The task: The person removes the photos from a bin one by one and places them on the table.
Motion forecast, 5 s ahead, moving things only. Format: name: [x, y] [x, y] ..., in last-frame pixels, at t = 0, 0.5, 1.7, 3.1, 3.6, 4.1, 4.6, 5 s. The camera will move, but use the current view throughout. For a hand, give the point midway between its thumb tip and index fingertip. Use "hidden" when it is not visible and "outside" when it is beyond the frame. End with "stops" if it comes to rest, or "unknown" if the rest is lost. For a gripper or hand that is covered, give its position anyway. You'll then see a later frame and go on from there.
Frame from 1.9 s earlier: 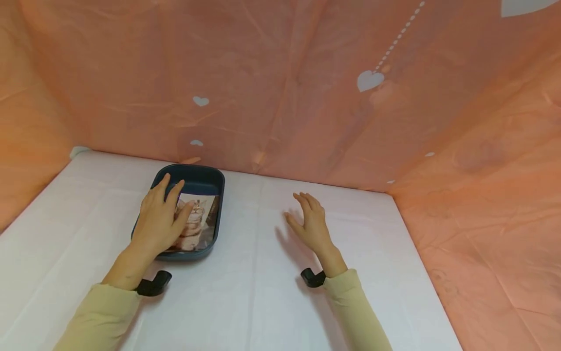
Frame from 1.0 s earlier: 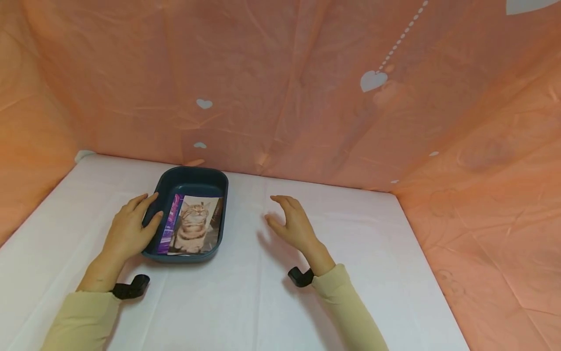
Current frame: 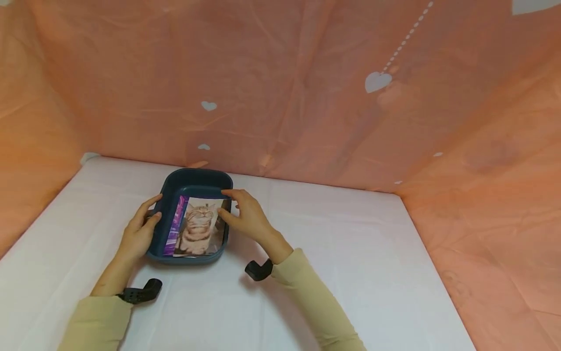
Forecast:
orange tabby cat photo: [200, 227] [200, 227] [200, 227] [193, 231] [191, 231] [189, 227] [194, 219] [206, 211]
right hand: [217, 201] [191, 198] [187, 196] [191, 197] [188, 203] [188, 201] [197, 192] [209, 184]

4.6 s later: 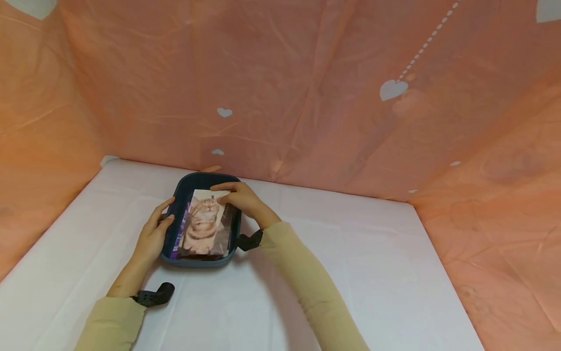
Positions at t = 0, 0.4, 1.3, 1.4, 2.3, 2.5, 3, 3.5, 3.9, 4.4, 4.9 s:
orange tabby cat photo: [208, 222] [219, 215] [258, 211] [262, 210] [266, 215] stops
right hand: [210, 195] [222, 188] [259, 186] [262, 186] [268, 194] [269, 194] [279, 193] [278, 190] [257, 185] [232, 182] [210, 187]

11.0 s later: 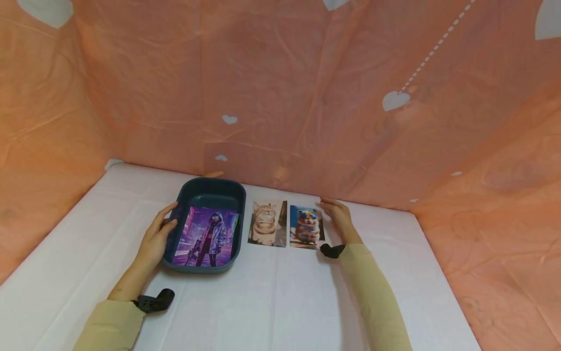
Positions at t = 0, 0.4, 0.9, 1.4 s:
right hand: [318, 200] [315, 195] [291, 188] [265, 184]

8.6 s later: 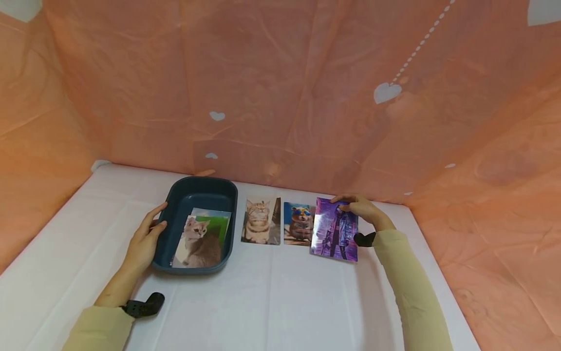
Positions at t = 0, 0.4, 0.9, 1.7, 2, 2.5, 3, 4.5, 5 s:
right hand: [332, 205] [340, 207] [336, 211] [338, 204] [337, 202] [329, 204] [314, 205] [250, 214] [222, 206]

